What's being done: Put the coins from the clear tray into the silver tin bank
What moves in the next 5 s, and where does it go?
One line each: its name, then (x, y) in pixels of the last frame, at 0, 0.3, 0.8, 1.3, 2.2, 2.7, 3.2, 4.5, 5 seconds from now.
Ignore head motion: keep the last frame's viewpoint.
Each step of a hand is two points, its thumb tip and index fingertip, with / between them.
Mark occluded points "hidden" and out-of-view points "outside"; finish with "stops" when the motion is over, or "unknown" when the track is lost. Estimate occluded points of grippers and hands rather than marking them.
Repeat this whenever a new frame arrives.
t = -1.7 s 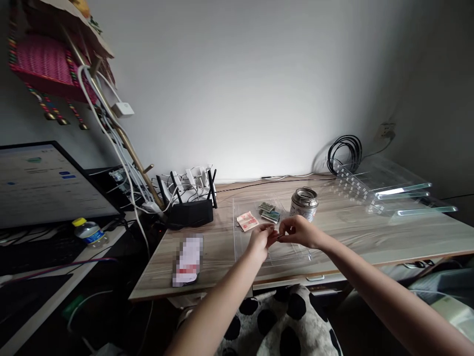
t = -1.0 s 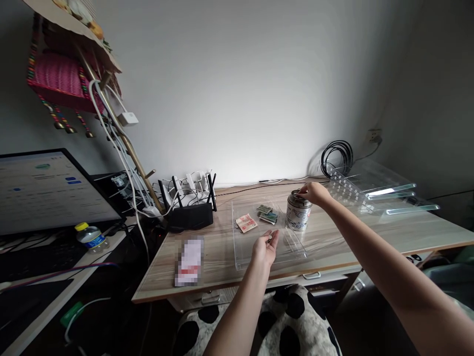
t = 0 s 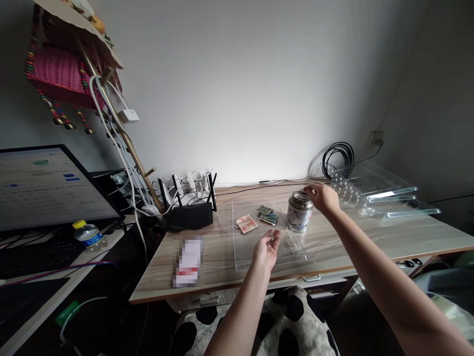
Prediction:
folded red banknote: (247, 223) (247, 223) (247, 223) (247, 223) (247, 223) (251, 225) (251, 213) stops
left hand: (272, 240)/(270, 232) (268, 235)/(269, 232) (270, 235)/(270, 233) (266, 235)/(271, 230) (269, 230)/(274, 224) (251, 226)/(249, 223) (240, 204)/(238, 201) (243, 229)/(245, 228) (252, 237)/(249, 233)
right hand: (304, 192)/(302, 193) (298, 195)/(299, 196) (276, 235)/(276, 238) (300, 194)/(301, 195) (303, 194)/(303, 195) (301, 195)/(303, 197) (254, 223)/(251, 222) (254, 228)/(255, 229) (273, 226)/(275, 228)

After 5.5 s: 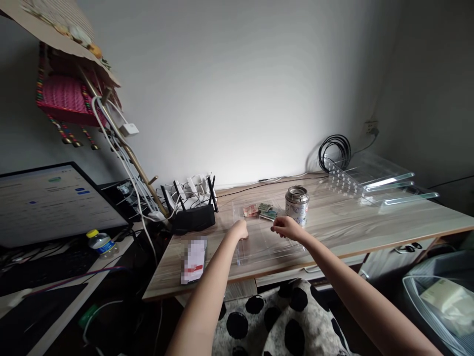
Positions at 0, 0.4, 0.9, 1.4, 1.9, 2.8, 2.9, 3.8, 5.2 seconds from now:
left hand: (249, 238)/(248, 233) (256, 230)/(254, 229) (270, 229)/(269, 224) (270, 224)/(271, 220) (271, 229)/(272, 224) (258, 226)/(269, 226) (259, 226)/(271, 224) (269, 208)/(265, 205) (264, 224)/(263, 221)
right hand: (272, 229)/(274, 230) (269, 230)/(271, 232) (284, 202)/(279, 200) (287, 197)/(286, 197) unknown

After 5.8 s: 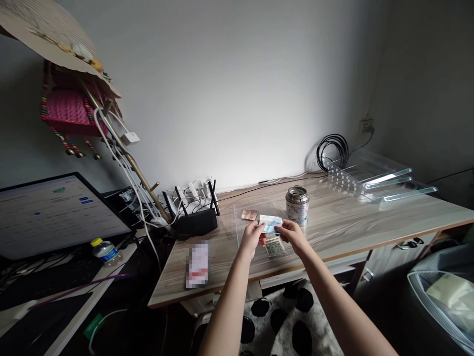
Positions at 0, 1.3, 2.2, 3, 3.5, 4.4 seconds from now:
folded blue-green banknote: (270, 224) (272, 246) (295, 200) (296, 188) hidden hidden
left hand: (266, 225)/(268, 226) (272, 247)/(270, 238) (267, 232)/(268, 234) (258, 228)/(261, 230) (258, 229)/(260, 231) (256, 231)/(259, 232)
right hand: (276, 227)/(276, 227) (280, 246)/(277, 239) (294, 205)/(291, 204) (299, 185)/(296, 186) stops

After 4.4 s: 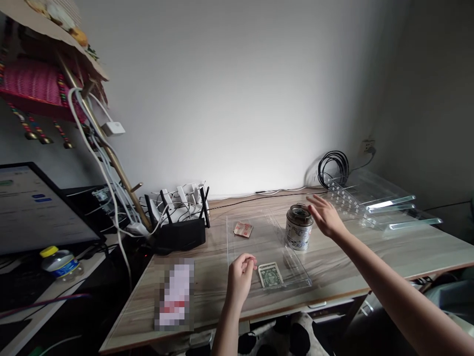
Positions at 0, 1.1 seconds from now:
left hand: (253, 260)/(256, 261) (246, 261)/(248, 254)
right hand: (308, 209)/(302, 205) (244, 232)/(244, 231)

